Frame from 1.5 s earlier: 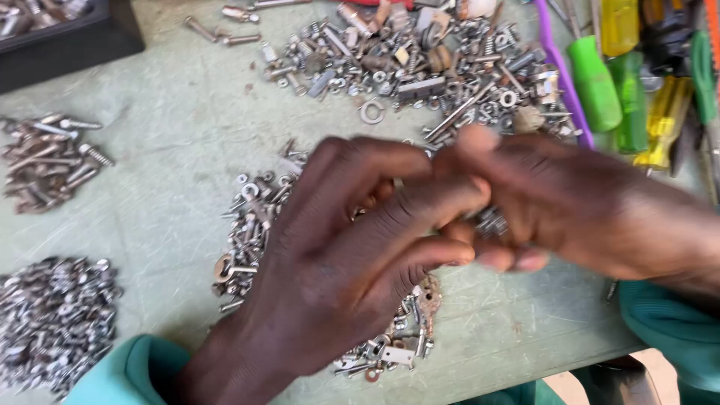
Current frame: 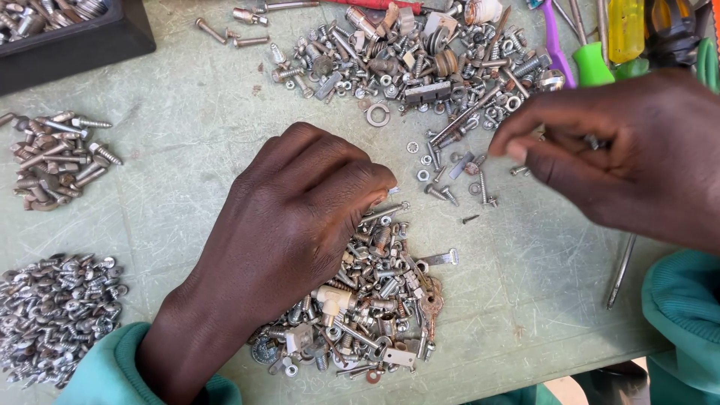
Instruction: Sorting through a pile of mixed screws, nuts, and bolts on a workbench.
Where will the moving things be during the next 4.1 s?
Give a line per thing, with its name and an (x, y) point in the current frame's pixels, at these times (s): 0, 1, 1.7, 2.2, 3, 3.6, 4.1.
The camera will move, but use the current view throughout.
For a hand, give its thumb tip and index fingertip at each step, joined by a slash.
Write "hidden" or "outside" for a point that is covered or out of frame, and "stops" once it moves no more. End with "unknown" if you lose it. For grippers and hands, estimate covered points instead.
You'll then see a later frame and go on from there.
handful of small silver screws: (593, 142) (573, 132) (641, 121) (586, 127) hidden hidden hidden
small rusty hinge plate: hidden (499, 153) (504, 171) stops
left hand: (378, 188)/(391, 184) (372, 187)/(391, 184) (381, 189)/(392, 188) (379, 192)/(393, 189) (375, 190)/(395, 190) (380, 190)/(397, 187) (421, 198)/(439, 181)
right hand: (511, 151)/(494, 158) (578, 111)/(571, 130) (547, 115)/(518, 130) (514, 138)/(488, 132) (555, 95)/(542, 91) (520, 142)/(513, 123) outside/(669, 79)

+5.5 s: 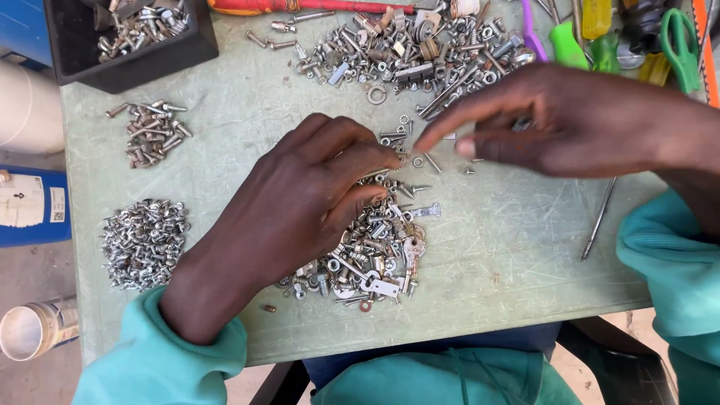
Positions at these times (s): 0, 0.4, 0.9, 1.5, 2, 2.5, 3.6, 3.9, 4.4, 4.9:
handful of small silver screws: (521, 124) (515, 130) hidden hidden (534, 85) (532, 123) (542, 158) (533, 167) (532, 116) (491, 120)
small flat metal strip: (448, 136) (448, 136) (448, 136) (448, 136) (448, 136) (448, 136) (448, 136) (448, 136) (439, 133) (428, 161)
short silver machine screw: hidden hidden hidden hidden hidden (450, 187) (463, 220) (458, 225) (450, 234) (450, 234)
left hand: (385, 195)/(398, 160) (315, 167)/(322, 153) (246, 325)/(241, 286) (239, 266)/(234, 249) (405, 194)/(411, 165) (384, 165)/(378, 160) (372, 183)/(402, 173) (363, 172)/(388, 149) (361, 162)/(391, 136) (368, 136)/(380, 88)
right hand: (462, 155)/(415, 149) (495, 157)/(503, 162) unknown

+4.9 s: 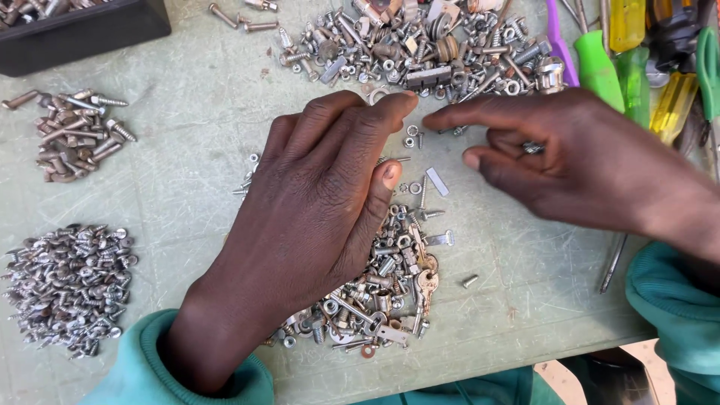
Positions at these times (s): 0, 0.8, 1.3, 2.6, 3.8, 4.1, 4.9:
handful of small silver screws: (532, 147) (578, 128) hidden hidden hidden (606, 91) hidden
long dark wood screw: (484, 87) (484, 87) (458, 125) (465, 151) stops
left hand: (396, 170)/(409, 105) (416, 178)/(417, 152) (406, 174)/(416, 145) (411, 176)/(412, 158) (474, 119)/(484, 109) (464, 137)/(486, 123) (472, 86)/(459, 83)
right hand: (473, 163)/(430, 135) (507, 133)/(470, 128) (513, 118)/(473, 106) (500, 150)/(488, 129) (514, 155)/(504, 138) (526, 140)/(526, 138) (493, 150)/(479, 125)

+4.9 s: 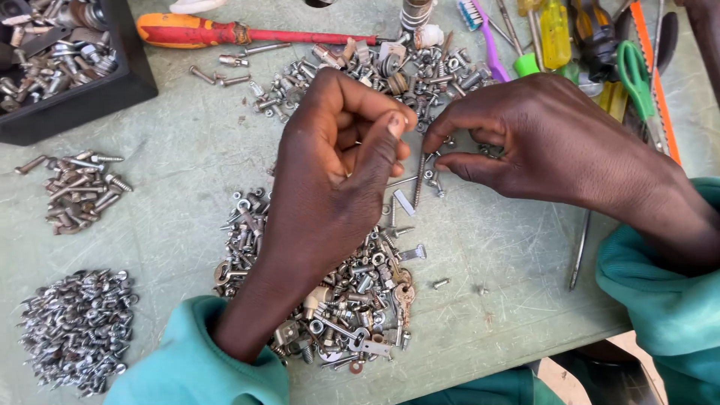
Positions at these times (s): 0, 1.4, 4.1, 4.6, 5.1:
left hand: (400, 121)/(389, 120) (471, 303)/(483, 310) outside outside outside

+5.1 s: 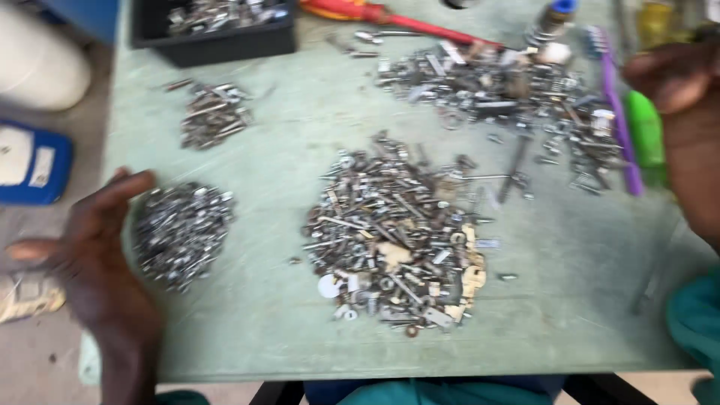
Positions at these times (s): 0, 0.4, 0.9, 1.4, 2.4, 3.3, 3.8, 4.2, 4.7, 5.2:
long dark wood screw: (514, 166) (514, 166) (514, 166) (514, 166) (514, 166) (514, 166) (514, 166) (514, 166) (514, 166) (504, 153)
left hand: (25, 256)/(137, 189) (123, 230)/(180, 174) (480, 155)/(508, 130) (493, 193)/(469, 178) (451, 164)/(470, 143) (472, 171)/(478, 160) (483, 169)/(483, 159) (446, 178)/(491, 159) (444, 180)/(498, 151) (466, 188)/(506, 167)
right hand: outside/(690, 93) outside (588, 112)/(567, 109) (565, 138)/(543, 146) (540, 154)/(513, 159) (531, 139)/(517, 134) (502, 172)/(504, 170) (526, 168)/(524, 168) (540, 132)/(541, 131) (525, 143)/(523, 138)

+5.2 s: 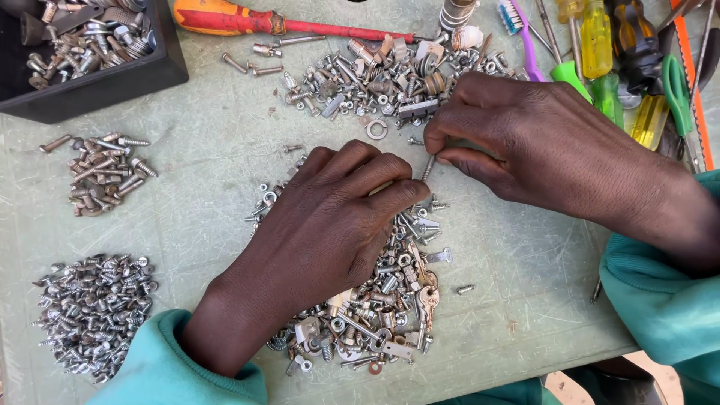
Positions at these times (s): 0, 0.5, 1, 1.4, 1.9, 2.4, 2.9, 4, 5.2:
long dark wood screw: (429, 166) (413, 182) (375, 237) (375, 237) hidden hidden hidden hidden hidden
stubby rusty hex bolt: hidden hidden hidden hidden hidden hidden (517, 161) (480, 183) (491, 178)
left hand: (389, 226)/(427, 195) (321, 131)/(354, 98) (360, 153)/(382, 148) (389, 171)/(390, 181) (451, 238)/(448, 203) (451, 235)/(442, 216) (448, 238)/(439, 216) (447, 253)/(448, 213) (446, 241)/(420, 211)
right hand: (444, 159)/(441, 153) (446, 156)/(437, 154) (446, 205)/(424, 198) (453, 207)/(442, 194) (570, 150)/(553, 150) (567, 128)/(551, 128) (566, 161)/(554, 166) (533, 203)/(485, 199) (530, 118)/(546, 90)

